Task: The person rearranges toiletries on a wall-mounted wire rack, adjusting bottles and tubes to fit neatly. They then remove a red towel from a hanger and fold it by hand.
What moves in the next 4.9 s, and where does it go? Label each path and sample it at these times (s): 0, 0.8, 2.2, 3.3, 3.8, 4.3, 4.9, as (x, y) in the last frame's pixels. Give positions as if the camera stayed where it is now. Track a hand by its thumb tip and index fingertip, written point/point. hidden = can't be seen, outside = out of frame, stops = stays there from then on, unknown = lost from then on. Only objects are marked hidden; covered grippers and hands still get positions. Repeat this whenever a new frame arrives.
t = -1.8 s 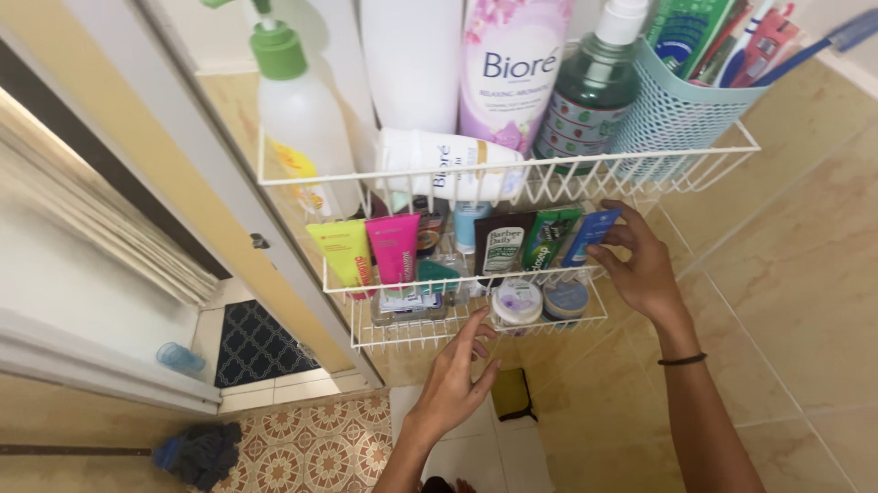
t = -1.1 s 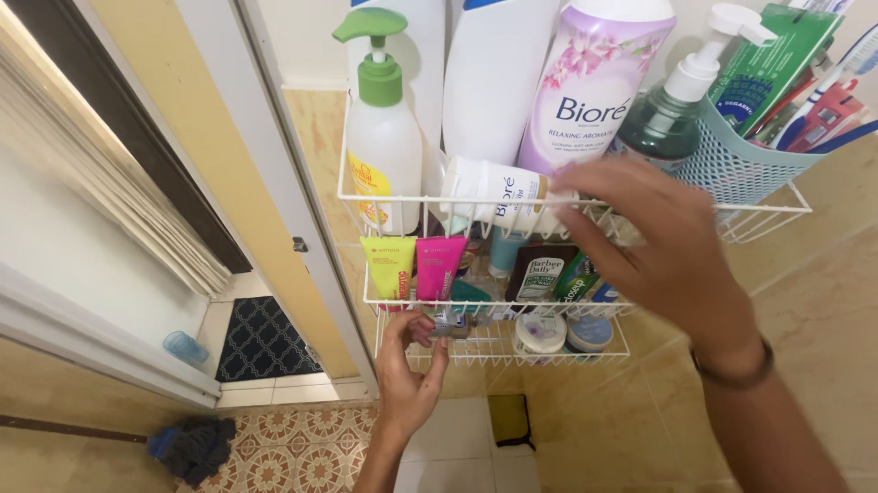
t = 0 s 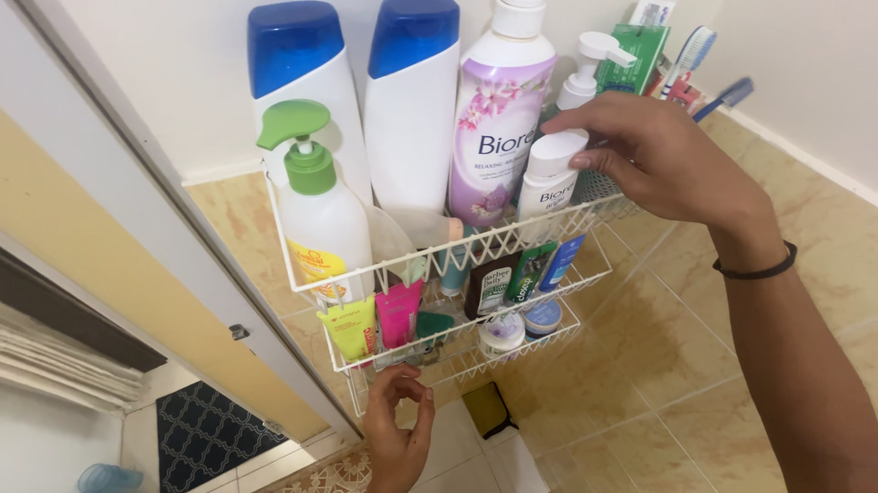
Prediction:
small white Bioré bottle: (549, 185) (565, 177) (559, 176) (561, 177) (568, 163) stops
left hand: (428, 392)/(406, 369) (410, 395)/(393, 370) (414, 407)/(396, 383) (415, 408)/(399, 385) (405, 375)/(391, 347) (407, 392)/(392, 368) (412, 400)/(394, 377)
right hand: (575, 164)/(552, 130) (601, 155)/(584, 114) (579, 159)/(572, 120) (579, 160)/(572, 116) (480, 197)/(470, 172) (428, 237)/(395, 197) (441, 225)/(406, 193)

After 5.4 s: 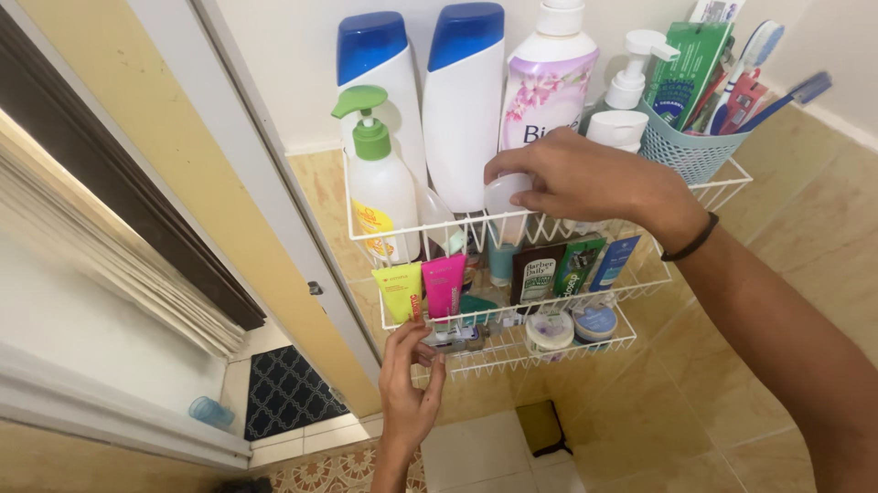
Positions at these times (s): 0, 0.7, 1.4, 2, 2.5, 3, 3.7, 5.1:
translucent travel bottle with peach cap: (508, 205) (501, 210) (504, 209) (488, 213) stops
left hand: (439, 355)/(426, 327) (449, 368)/(436, 341) (447, 367)/(434, 340) (440, 365)/(426, 338) (434, 371)/(418, 345) (433, 352)/(420, 329) (436, 347)/(426, 323) (459, 333)/(446, 308)
right hand: (520, 204)/(491, 177) (508, 207)/(486, 176) (516, 209)/(493, 178) (483, 172)/(478, 148) (427, 215)/(425, 187) (451, 214)/(435, 173) (472, 213)/(430, 189) (469, 214)/(434, 190)

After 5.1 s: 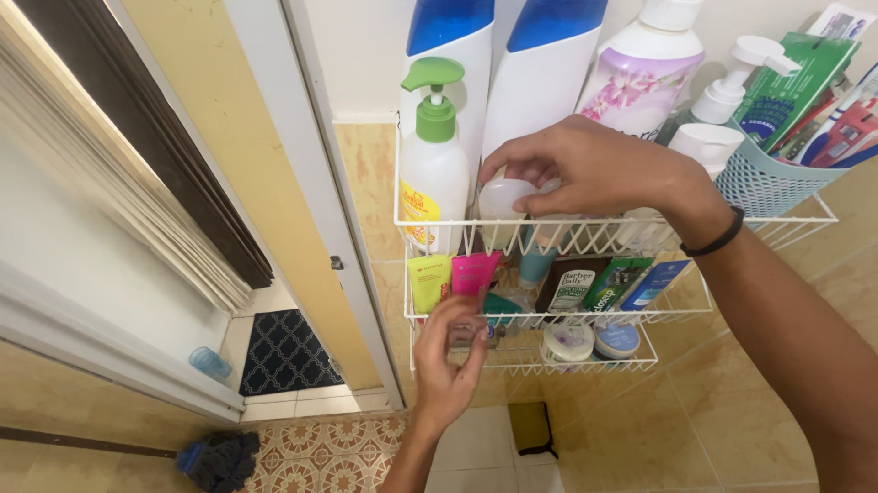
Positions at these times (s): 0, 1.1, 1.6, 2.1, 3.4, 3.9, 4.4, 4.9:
translucent travel bottle with peach cap: (550, 225) (550, 225) (550, 225) (550, 225) (550, 225) (550, 225) (550, 225) (560, 202)
hot-pink tube: (472, 277) (472, 277) (472, 277) (464, 273) (452, 274) stops
left hand: (482, 333)/(473, 305) (502, 299)/(472, 261) (501, 295)/(476, 265) (501, 292)/(474, 262) (497, 301)/(516, 292) (479, 302)/(503, 293) (476, 306)/(504, 296) (480, 313)/(508, 306)
right hand: (520, 212)/(484, 180) (518, 200)/(510, 179) (523, 204)/(514, 185) (523, 206)/(515, 187) (521, 205)/(513, 185) (522, 203)/(519, 183) (524, 202)/(520, 177) (558, 205)/(551, 159)

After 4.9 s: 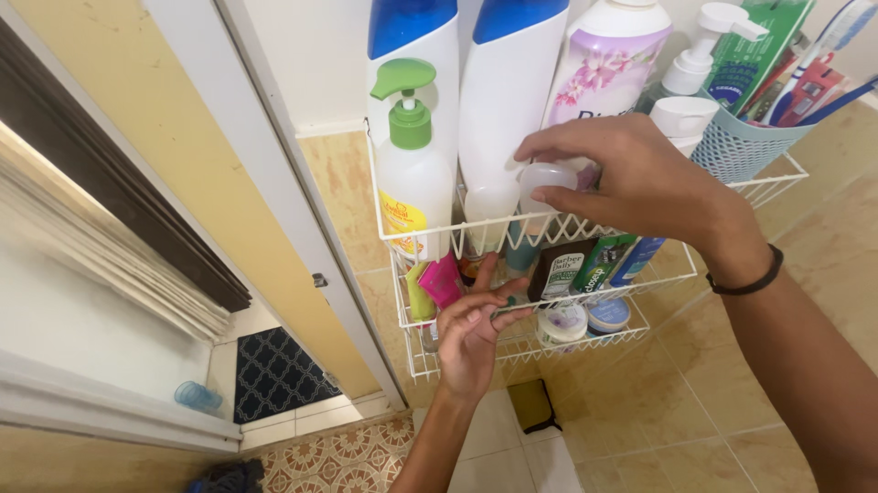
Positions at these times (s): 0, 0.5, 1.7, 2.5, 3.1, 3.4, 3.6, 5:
hot-pink tube: (440, 282) (440, 282) (441, 283) (473, 289) (473, 287) (474, 286) (474, 287) (468, 291)
left hand: (476, 313)/(502, 302) (500, 332)/(516, 330) (426, 318)/(406, 280) (424, 310)/(413, 278) (422, 318)/(414, 293) (421, 314)/(414, 293) (423, 318)/(415, 293) (425, 317)/(412, 281)
right hand: (541, 196)/(528, 150) (558, 203)/(531, 169) (447, 307)/(464, 245) (472, 303)/(477, 272) (482, 311)/(469, 283) (482, 308)/(470, 283) (481, 309)/(468, 283) (472, 317)/(474, 284)

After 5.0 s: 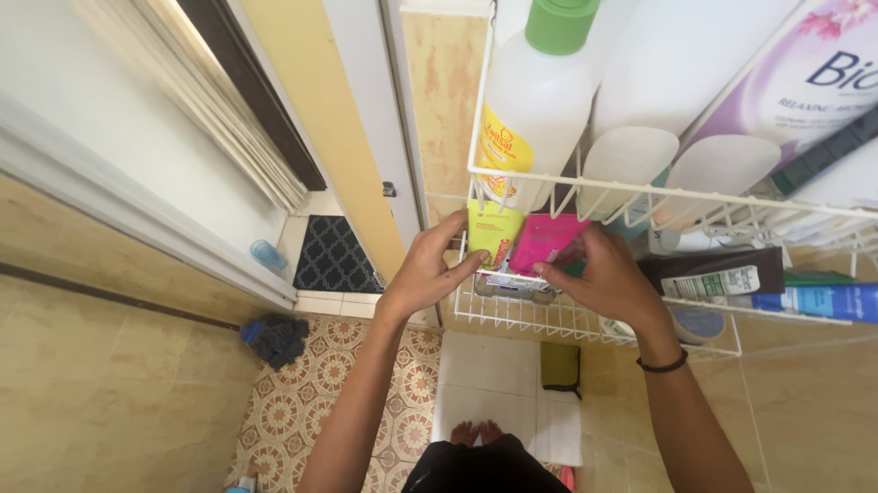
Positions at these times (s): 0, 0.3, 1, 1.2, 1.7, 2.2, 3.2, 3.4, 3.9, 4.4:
left hand: (486, 253)/(484, 210) (481, 255)/(485, 215) (473, 250)/(477, 201) (473, 249)/(477, 203) (473, 248)/(476, 201) (469, 248)/(469, 197) (440, 243)/(475, 190) (446, 246)/(478, 193) (449, 244)/(478, 190) (452, 241)/(477, 193)

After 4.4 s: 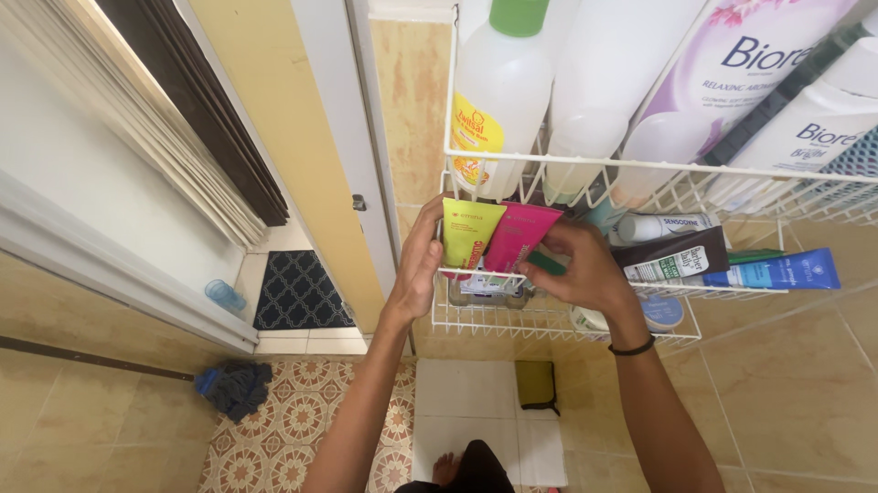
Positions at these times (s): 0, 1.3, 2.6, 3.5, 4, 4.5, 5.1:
light teal tube: (604, 212) (647, 261) (646, 258) (652, 255) stops
left hand: (434, 242)/(453, 200) (442, 239)/(453, 202) (456, 245)/(456, 212) (451, 259)/(437, 220) (447, 253)/(430, 216) (448, 253)/(433, 217) (441, 236)/(441, 211)
right hand: (524, 268)/(520, 240) (513, 270)/(510, 218) (509, 279)/(503, 242) (512, 279)/(506, 237) (511, 284)/(507, 241) (509, 279)/(508, 246) (514, 276)/(505, 246)

